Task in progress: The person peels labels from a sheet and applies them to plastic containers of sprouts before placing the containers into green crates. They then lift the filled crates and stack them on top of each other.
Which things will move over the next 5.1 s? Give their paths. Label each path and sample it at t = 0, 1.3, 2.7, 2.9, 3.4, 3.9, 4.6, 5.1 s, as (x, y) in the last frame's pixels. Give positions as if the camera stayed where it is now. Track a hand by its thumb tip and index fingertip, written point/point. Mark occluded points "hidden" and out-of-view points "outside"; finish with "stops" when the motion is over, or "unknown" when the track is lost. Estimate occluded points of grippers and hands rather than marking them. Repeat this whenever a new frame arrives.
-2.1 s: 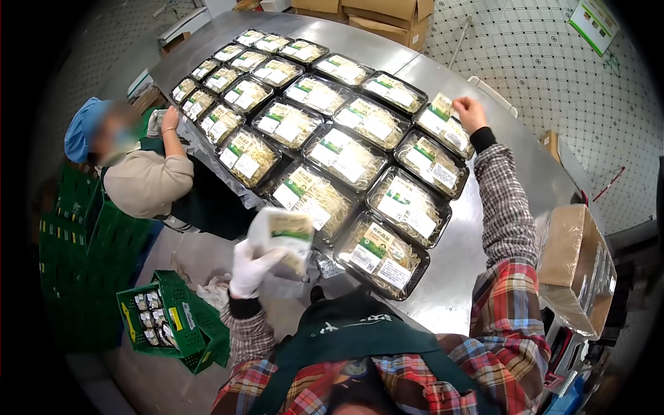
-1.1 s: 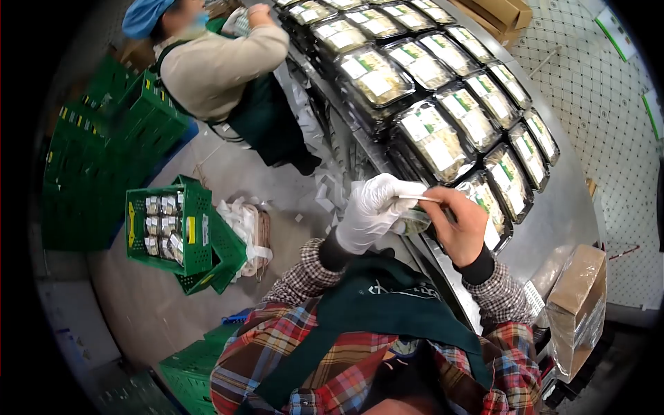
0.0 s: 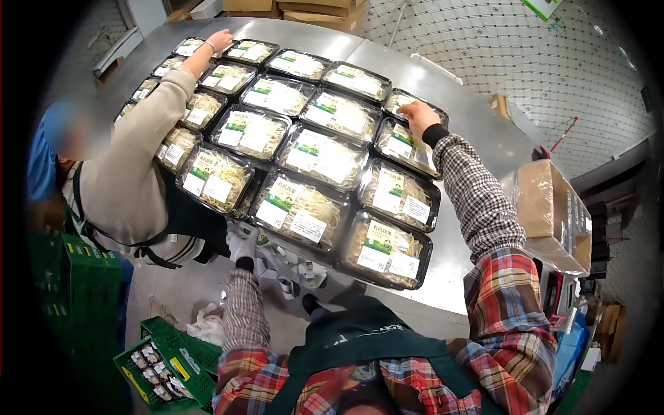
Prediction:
sheet of small stickers: hidden (541, 284) (500, 323) (500, 323) hidden hidden hidden hidden
left hand: (254, 232)/(230, 233) (497, 302)/(506, 277) (421, 370)/(412, 358) (353, 399)/(339, 389) outside/(240, 412) (175, 401)/(172, 402) (187, 403)/(189, 403) (164, 396)/(158, 396)
right hand: (409, 111)/(402, 109) (505, 307)/(506, 309) (484, 298)/(481, 302) (425, 304)/(426, 307) (275, 341)/(286, 340) (204, 348)/(209, 346) (150, 343)/(146, 332) (151, 346)/(147, 334)

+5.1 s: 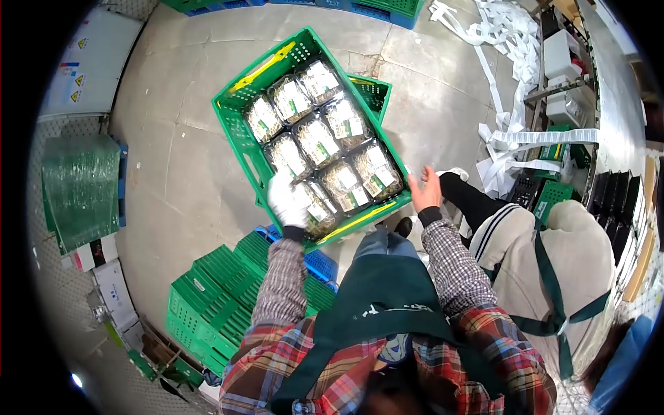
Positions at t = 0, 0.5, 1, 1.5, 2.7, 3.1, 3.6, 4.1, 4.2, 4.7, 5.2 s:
green crate with yellow handles: (311, 140) (317, 140) (328, 108) hidden (309, 153) stops
plastic sprout container: hidden hidden hidden hidden hidden (344, 131) (275, 139) hidden hidden hidden hidden
plastic sprout container: hidden hidden hidden hidden (643, 210) (391, 90) (299, 111) hidden hidden hidden hidden
plastic sprout container: hidden hidden (643, 215) (643, 215) (650, 205) (591, 216) (330, 191) (339, 195) stops
plastic sprout container: hidden hidden (637, 203) (637, 203) (638, 178) (592, 165) (363, 170) (374, 176) stops
plastic sprout container: hidden hidden hidden hidden hidden hidden hidden hidden hidden (579, 307) (584, 293)
plastic sprout container: hidden hidden hidden hidden hidden hidden hidden hidden (660, 239) (642, 231) (635, 226)
left hand: (301, 187)/(291, 171) (382, 175)/(384, 160) (404, 180)/(402, 168) (500, 75)/(493, 70) (657, 185)/(658, 185) (621, 215)/(618, 221) (344, 210)/(348, 216) (486, 150)/(490, 178) (555, 170)/(563, 191) (649, 218)/(650, 207) (643, 214)/(643, 213)
right hand: (410, 179)/(425, 168) (447, 287)/(450, 274) (518, 299)/(521, 280) (616, 181)/(614, 180) (653, 246)/(650, 250) (331, 90)/(329, 83) (256, 120)/(260, 115) (302, 150)/(294, 154) (383, 186)/(377, 191) (609, 315)/(605, 321) (618, 317)/(614, 321)

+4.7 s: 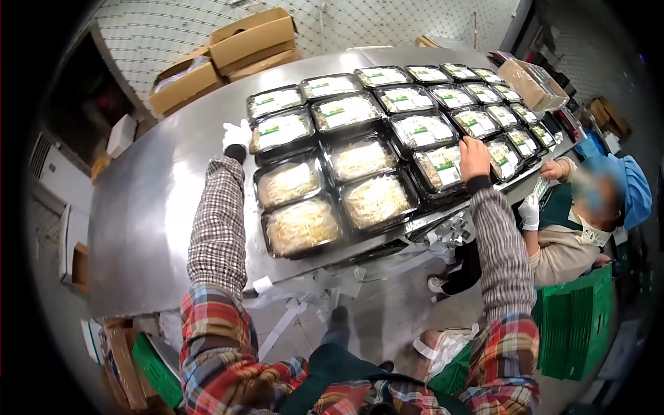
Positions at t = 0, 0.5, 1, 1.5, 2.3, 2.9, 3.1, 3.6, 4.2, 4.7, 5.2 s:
plastic sprout container: (423, 131) (436, 137) outside (499, 412) (499, 412) (499, 412) (499, 412) (499, 412) (499, 412) hidden hidden
plastic sprout container: (444, 168) (445, 195) outside outside outside outside outside outside outside hidden hidden
plastic sprout container: (276, 102) (269, 104) (380, 192) (510, 414) outside hidden hidden hidden hidden hidden hidden
plastic sprout container: (280, 131) (275, 137) (376, 288) outside outside hidden hidden hidden hidden hidden hidden
plastic sprout container: (382, 77) (382, 77) (382, 77) (382, 77) (382, 77) (382, 77) (382, 77) (377, 78) (521, 382) (497, 411) (497, 411)
plastic sprout container: (405, 100) (405, 100) (405, 100) (405, 100) (405, 100) (405, 100) (405, 100) (394, 110) (492, 405) (477, 414) (477, 414)
plastic sprout container: (331, 86) (331, 86) (331, 86) (331, 86) (331, 86) (331, 86) (331, 85) (316, 91) (472, 249) (517, 405) hidden
plastic sprout container: (345, 111) (345, 111) (345, 111) (345, 111) (345, 111) (345, 111) (345, 114) (313, 127) (439, 291) (501, 407) outside
left hand: (244, 121)/(226, 127) (242, 125)/(238, 123) (374, 296)/(370, 287) (509, 403)/(509, 400) outside/(468, 414) (325, 108)/(304, 109) (314, 95)/(302, 100) (285, 100)/(283, 100) (466, 231)/(469, 213) (528, 396)/(534, 392) outside
right hand: (461, 148)/(465, 145) (466, 138)/(473, 141) outside outside outside (515, 203)/(514, 198) (445, 95)/(445, 96) (404, 80)/(406, 81) (524, 396)/(525, 396) outside outside

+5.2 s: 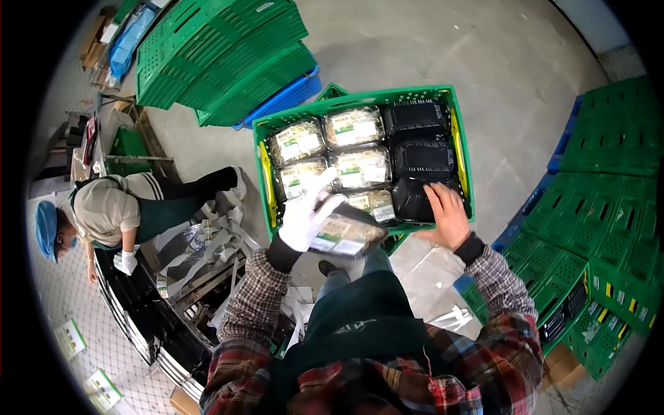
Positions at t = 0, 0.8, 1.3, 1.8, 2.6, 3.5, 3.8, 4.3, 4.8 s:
plastic sprout container: hidden hidden (135, 351) (144, 340) (183, 245) (314, 130) (292, 136) stops
plastic sprout container: hidden hidden (138, 339) (156, 333) (213, 287) hidden hidden hidden hidden
plastic sprout container: hidden hidden (143, 346) (150, 344) (170, 376) (296, 190) (291, 189) (281, 187) (271, 186)
left hand: (339, 202)/(334, 172) (172, 367)/(167, 369) (145, 363)/(158, 371) (148, 348)/(147, 352) (140, 365)/(138, 366) (326, 189)/(319, 170) (293, 207)/(282, 187) (120, 317)/(124, 323) (136, 307)/(130, 303)
right hand: (415, 232)/(426, 184) (286, 173)/(274, 157) (126, 333)/(124, 330) (135, 325)/(136, 322) (190, 246)/(186, 238) (307, 116)/(326, 117) (298, 136)/(302, 123) (287, 195)/(259, 175) (314, 209)/(309, 190)

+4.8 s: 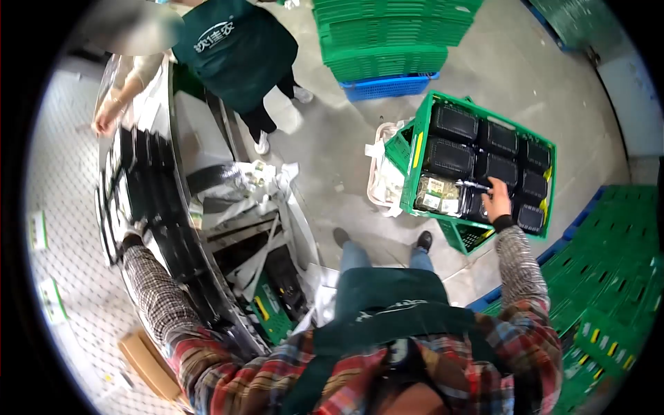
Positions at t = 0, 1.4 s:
green crate with yellow handles: (480, 166) (491, 178)
left hand: (144, 224)/(136, 216) (428, 139)/(425, 147)
right hand: (486, 196)/(491, 179) (554, 195)/(551, 200)

